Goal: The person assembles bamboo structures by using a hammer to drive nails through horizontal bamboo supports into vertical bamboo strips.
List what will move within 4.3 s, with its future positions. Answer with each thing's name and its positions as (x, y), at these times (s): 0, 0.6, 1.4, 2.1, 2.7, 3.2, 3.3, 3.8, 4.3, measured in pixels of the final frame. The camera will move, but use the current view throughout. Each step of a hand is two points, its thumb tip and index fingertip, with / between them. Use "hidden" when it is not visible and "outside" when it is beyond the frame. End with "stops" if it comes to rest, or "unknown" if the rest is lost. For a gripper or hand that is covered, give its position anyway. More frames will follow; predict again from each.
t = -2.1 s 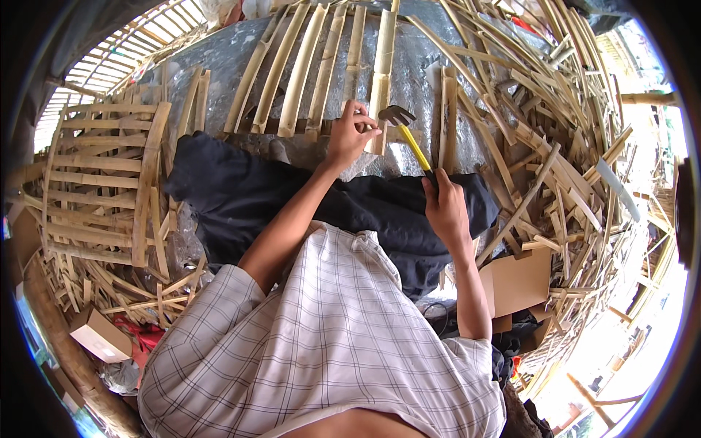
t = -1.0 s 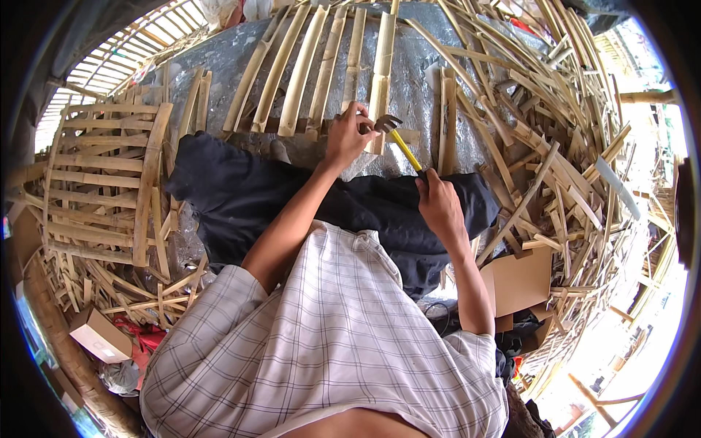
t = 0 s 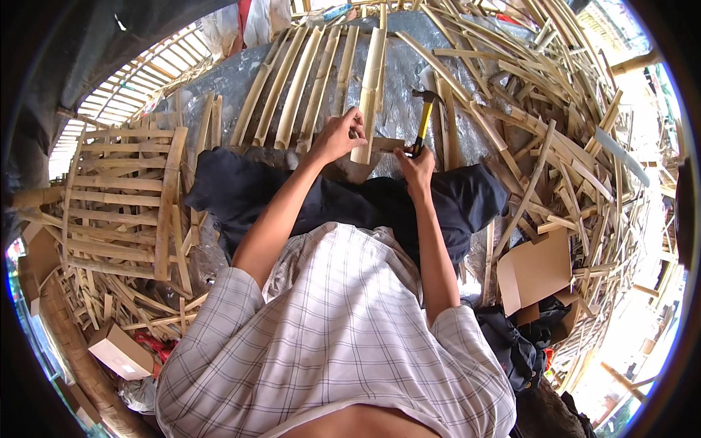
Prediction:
left hand: (366, 140)/(359, 123) (367, 139)/(358, 127) (370, 144)/(362, 133) (366, 145)/(361, 135) (369, 143)/(362, 135) (371, 143)/(368, 137) (371, 143)/(369, 137) (370, 142)/(365, 136) (329, 163)/(330, 167)

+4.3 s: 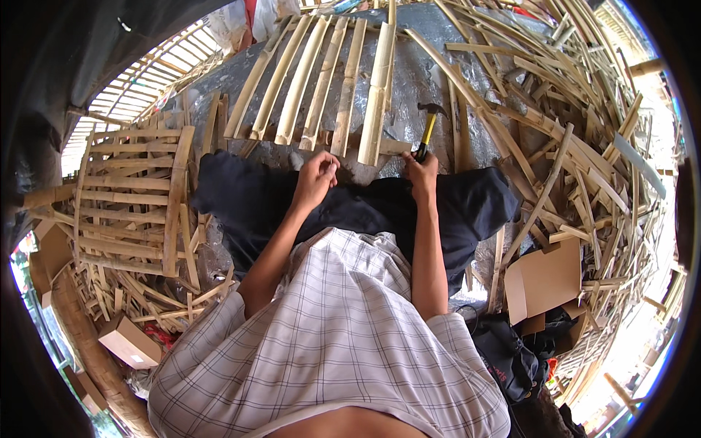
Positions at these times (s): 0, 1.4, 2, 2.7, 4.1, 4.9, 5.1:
left hand: (334, 164)/(335, 167) (353, 182)/(322, 150) (338, 169)/(320, 158) (324, 160)/(314, 161) (369, 139)/(366, 135) (369, 138)/(356, 129) (368, 136)/(354, 129)

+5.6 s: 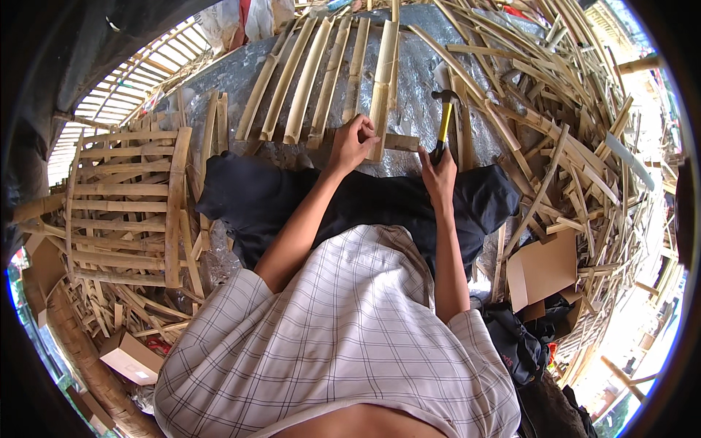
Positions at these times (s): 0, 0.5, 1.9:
yellow-handled claw hammer: (444, 123) (436, 119) (427, 124)
left hand: (378, 138)/(370, 127) (285, 104)/(281, 97) (219, 122)/(219, 123)
right hand: (420, 147)/(432, 161) (414, 142)/(425, 147) (404, 147)/(411, 149)

